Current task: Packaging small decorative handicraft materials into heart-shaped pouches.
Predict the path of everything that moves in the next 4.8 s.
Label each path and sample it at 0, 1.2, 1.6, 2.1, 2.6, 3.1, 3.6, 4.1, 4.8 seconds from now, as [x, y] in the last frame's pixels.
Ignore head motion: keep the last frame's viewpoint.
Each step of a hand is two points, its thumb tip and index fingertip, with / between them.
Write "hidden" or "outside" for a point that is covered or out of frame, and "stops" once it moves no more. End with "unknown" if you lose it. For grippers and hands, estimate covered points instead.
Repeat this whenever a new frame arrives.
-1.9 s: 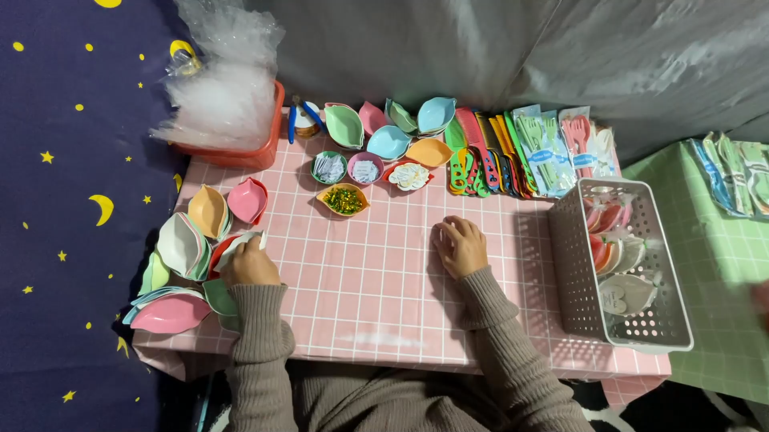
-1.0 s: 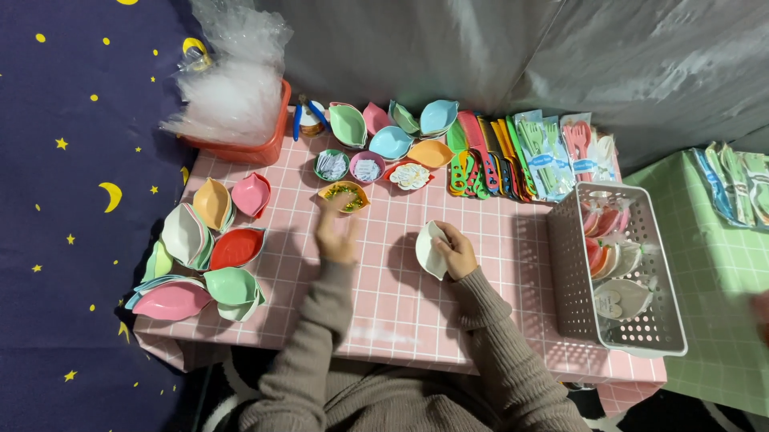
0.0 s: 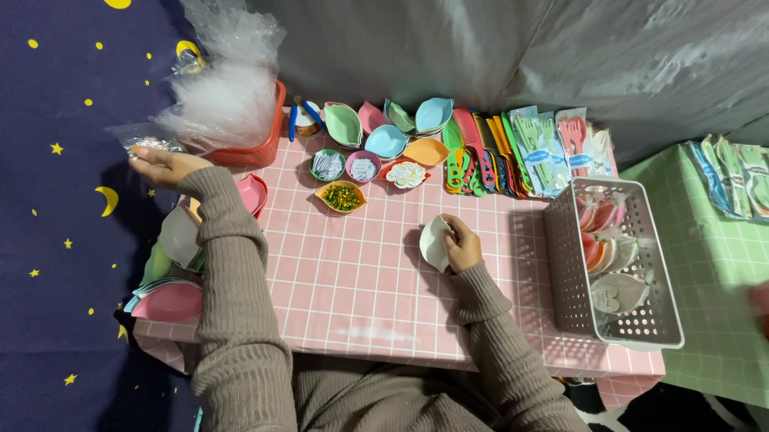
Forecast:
white leaf-shaped dish: [435, 242] [459, 229] [469, 224] [469, 224] [465, 229] [461, 232] [450, 207] [432, 217] [425, 233]
small clear plastic bag: [144, 140] [408, 254] [410, 256] [414, 263] [412, 267] [412, 265] [416, 265] [417, 260] [415, 258]
left hand: [140, 154]/[128, 154] [408, 218]/[398, 215] [412, 221]/[404, 225] [404, 221]/[400, 231] [405, 218]/[404, 223] [410, 223]/[409, 227] [418, 231]/[415, 233] [417, 225]/[411, 225] [414, 222]/[407, 223]
right hand: [449, 234]/[442, 216] [460, 219]/[459, 204] [413, 222]/[412, 214] [423, 226]/[424, 223] [435, 225]/[429, 213] [462, 224]/[467, 206] [473, 201]/[476, 195] [452, 208]/[449, 192] [433, 212]/[430, 196]

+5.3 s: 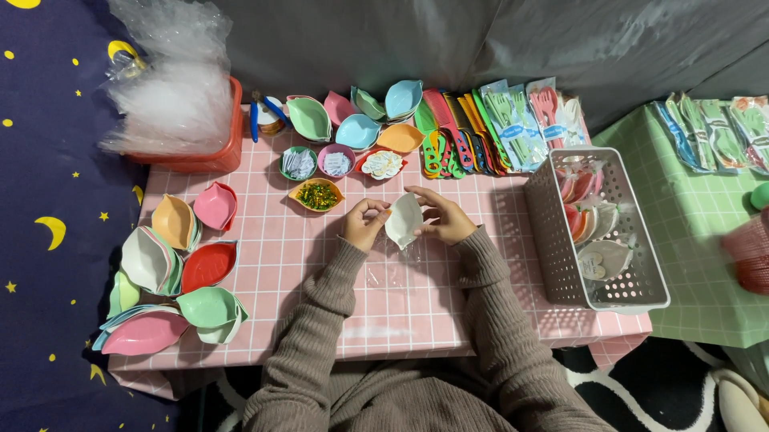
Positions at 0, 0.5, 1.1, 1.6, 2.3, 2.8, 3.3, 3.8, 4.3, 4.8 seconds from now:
white leaf-shaped dish: [404, 221] [401, 237] [398, 238] [396, 241] [388, 239] [390, 240] [393, 244] [400, 251] [397, 246] [404, 217]
small clear plastic bag: [396, 248] [397, 249] [396, 248] [396, 245] [387, 235] [390, 238] [396, 241] [400, 247] [397, 244] [405, 216]
white heart-shaped paper tag: hidden hidden hidden hidden hidden [388, 150] [421, 185] [406, 206] [409, 203] [413, 201]
left hand: [390, 209]/[384, 209] [390, 208]/[385, 210] [382, 203]/[379, 193] [392, 214]/[392, 208] [380, 211]/[371, 183] [377, 213]/[371, 199] [382, 213]/[381, 210] [402, 218]/[401, 215] [397, 210]/[388, 199] [407, 238]/[388, 198]
right hand: [411, 231]/[408, 185] [406, 225]/[405, 211] [407, 214]/[407, 209] [410, 205]/[410, 203] [382, 163]/[387, 154] [390, 157]/[392, 149] [423, 182]/[430, 165] [401, 197]/[406, 191] [394, 217]/[396, 209] [422, 192]/[427, 173]

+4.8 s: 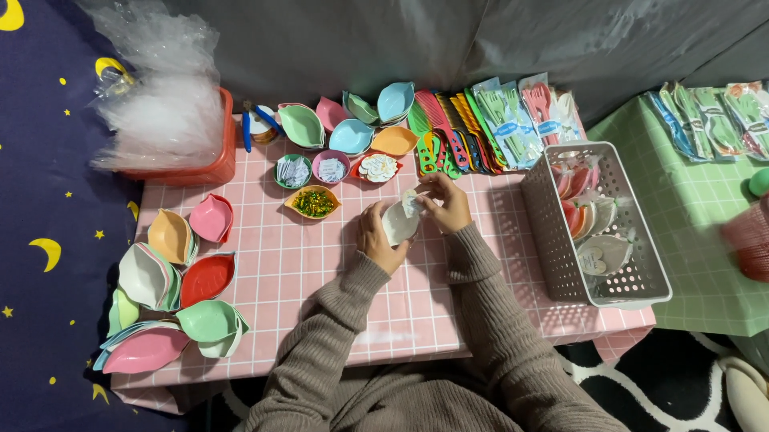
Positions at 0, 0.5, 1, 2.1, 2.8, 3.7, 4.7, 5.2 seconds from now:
small clear plastic bag: [401, 221] [401, 219] [396, 220] [393, 227] [406, 221] [403, 237] hidden hidden
white heart-shaped paper tag: [408, 205] [400, 217] [396, 224] [393, 233] [406, 228] hidden hidden hidden
left hand: [405, 242]/[384, 203] [401, 244]/[386, 203] [400, 242]/[381, 203] [379, 210]/[385, 206] [407, 196]/[404, 192] [402, 204]/[401, 202] [401, 202]/[401, 199] [401, 206]/[399, 195]
right hand: [417, 196]/[421, 177] [411, 205]/[413, 179] [409, 198]/[412, 173] [399, 204]/[393, 188] [414, 190]/[406, 192] [407, 203]/[400, 208] stops

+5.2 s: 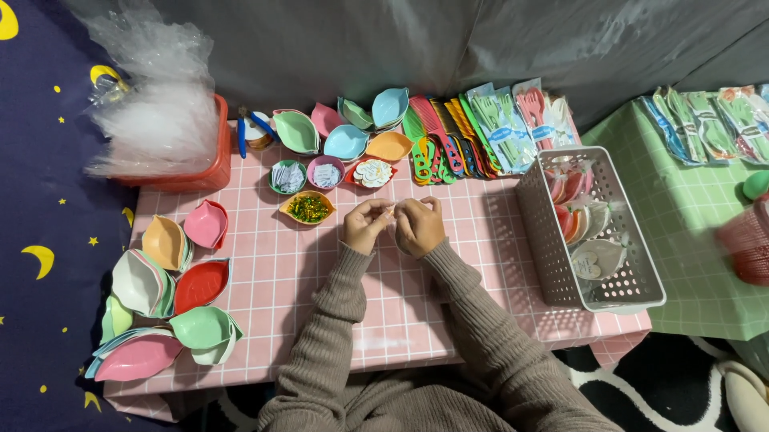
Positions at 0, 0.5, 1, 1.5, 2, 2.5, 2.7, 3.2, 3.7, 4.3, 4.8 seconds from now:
left hand: [394, 212]/[393, 201] [387, 211]/[386, 205] [390, 212]/[387, 207] [405, 218]/[402, 206] [401, 216]/[409, 214] [398, 214]/[411, 214] [397, 212]/[405, 210] [400, 215]/[405, 206] [382, 237]/[384, 227] [291, 239]/[296, 231] [316, 205]/[323, 205]
right hand: [400, 213]/[397, 212] [384, 227]/[388, 220] [383, 226]/[384, 220] [416, 196]/[404, 194] [414, 201]/[405, 200] [416, 197]/[408, 200] [415, 197]/[408, 202] [411, 200]/[405, 200] [417, 199]/[414, 201] [413, 203]/[408, 207] [409, 207]/[406, 211]

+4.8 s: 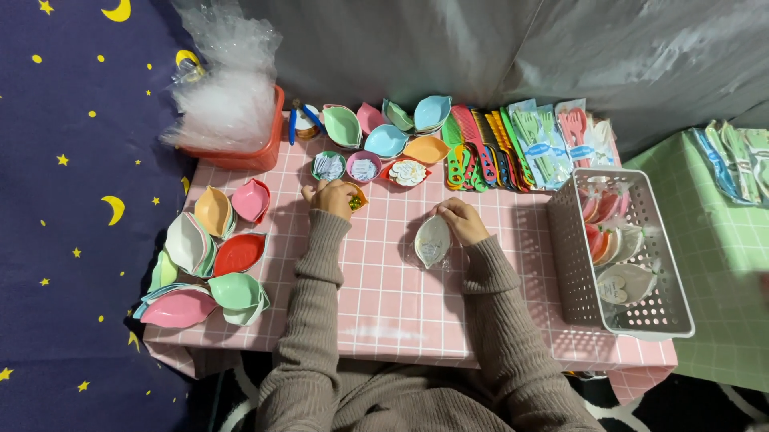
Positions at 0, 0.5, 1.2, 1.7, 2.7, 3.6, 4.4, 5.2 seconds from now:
white heart-shaped paper tag: [430, 250] [429, 251] [430, 252] [430, 252] [429, 253] [427, 252] [421, 255] [419, 238]
left hand: [350, 195]/[357, 196] [355, 192]/[351, 190] [355, 185]/[354, 182] [357, 179]/[355, 182] [353, 178]/[352, 181] [409, 208]/[416, 207] [431, 225]/[422, 234] [419, 210]/[423, 216]
right hand: [438, 206]/[434, 210] [435, 208]/[431, 211] [432, 209]/[428, 213] [431, 211]/[427, 215] [431, 212]/[426, 216] [421, 212]/[420, 207] [431, 213]/[430, 207] [427, 208]/[430, 196]

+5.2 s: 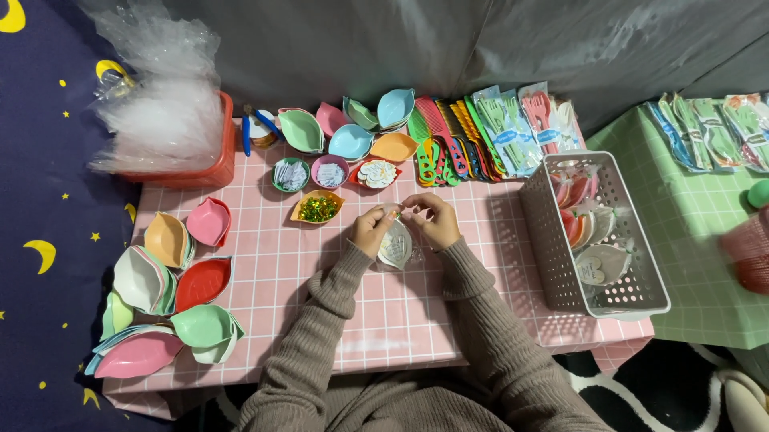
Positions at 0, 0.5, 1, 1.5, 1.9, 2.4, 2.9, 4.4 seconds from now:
left hand: [392, 216]/[398, 222] [394, 210]/[400, 209] [395, 213]/[402, 216] [390, 212]/[398, 206] [390, 213]/[386, 201] [390, 212]/[386, 206] [393, 216]/[392, 213] [394, 215]/[396, 210]

